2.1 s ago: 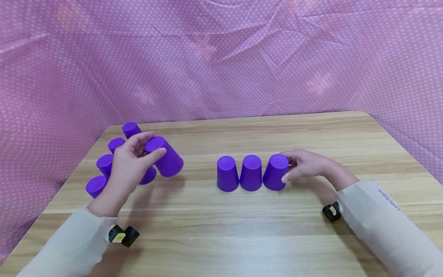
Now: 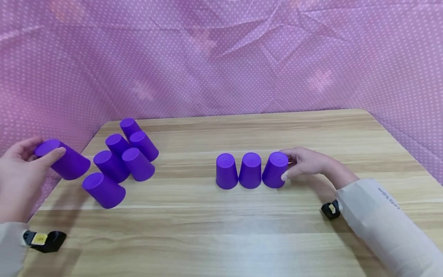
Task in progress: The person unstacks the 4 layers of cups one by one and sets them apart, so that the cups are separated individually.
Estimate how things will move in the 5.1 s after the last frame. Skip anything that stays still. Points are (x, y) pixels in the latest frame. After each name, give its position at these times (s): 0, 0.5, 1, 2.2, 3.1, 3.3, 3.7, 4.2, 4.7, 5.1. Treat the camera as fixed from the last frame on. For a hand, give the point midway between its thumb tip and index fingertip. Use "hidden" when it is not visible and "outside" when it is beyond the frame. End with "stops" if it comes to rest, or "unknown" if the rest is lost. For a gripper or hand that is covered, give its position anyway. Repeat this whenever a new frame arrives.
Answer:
purple plastic cup: (65, 160) (78, 170) (81, 172) (85, 171) stops
left hand: (53, 144) (67, 156) (74, 162) (76, 164) (62, 143) (69, 139) (85, 136) (115, 137) (140, 142) (164, 147)

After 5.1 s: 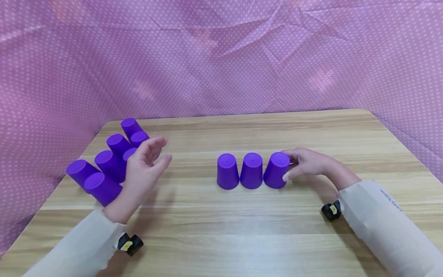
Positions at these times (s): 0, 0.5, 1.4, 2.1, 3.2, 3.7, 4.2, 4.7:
purple plastic cup: (228, 172) (228, 172) (228, 172) (228, 171) (220, 170) (207, 171) (187, 174) (171, 179)
left hand: (165, 147) (197, 151) (223, 159) (225, 161) (216, 159) (203, 159) (183, 162) (165, 166)

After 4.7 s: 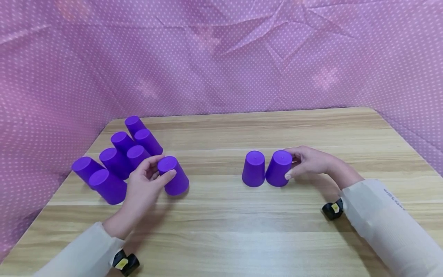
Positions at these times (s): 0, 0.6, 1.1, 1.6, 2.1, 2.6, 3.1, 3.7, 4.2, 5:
purple plastic cup: (174, 176) (160, 180) (146, 180) (137, 180) (135, 179) (135, 175) stops
purple plastic cup: (109, 187) (109, 187) (109, 187) (109, 187) (94, 177) (94, 175) (91, 178) (99, 182) stops
left hand: (167, 163) (152, 167) (138, 168) (128, 167) (125, 166) (125, 164) (123, 165) (121, 163) (124, 155) (169, 155)

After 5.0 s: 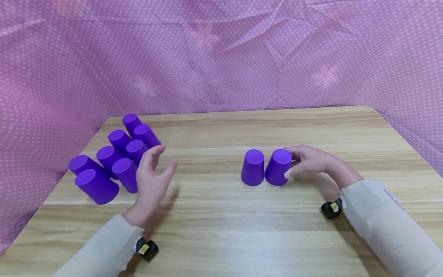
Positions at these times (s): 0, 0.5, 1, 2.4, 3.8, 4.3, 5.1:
purple plastic cup: (253, 168) (253, 168) (253, 168) (256, 164) (227, 169) (202, 171) (167, 182)
left hand: (168, 154) (201, 154) (227, 159) (257, 157) (225, 162) (197, 163) (161, 173)

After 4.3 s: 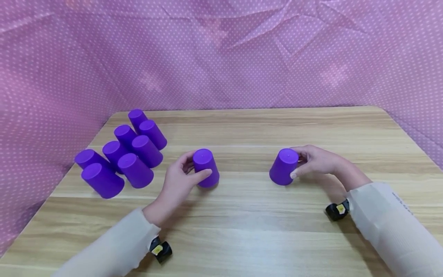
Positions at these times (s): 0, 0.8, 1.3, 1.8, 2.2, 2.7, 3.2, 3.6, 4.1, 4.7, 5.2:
purple plastic cup: (206, 168) (171, 178) (147, 184) (127, 192) (119, 193) (116, 192) stops
purple plastic cup: (284, 167) (284, 167) (284, 167) (284, 167) (284, 167) (284, 167) (284, 167) (283, 166) (283, 167) (256, 153) (233, 144)
left hand: (202, 160) (166, 169) (141, 176) (121, 185) (114, 185) (111, 184) stops
right hand: (283, 167) (283, 167) (283, 167) (282, 167) (282, 167) (282, 167) (282, 167) (282, 167) (280, 168) (254, 154) (228, 144)

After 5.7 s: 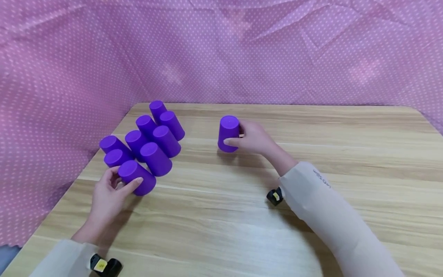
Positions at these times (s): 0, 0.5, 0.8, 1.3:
purple plastic cup: (228, 134) (206, 133) (197, 137) hidden
right hand: (224, 133) (201, 134) (192, 137) unknown

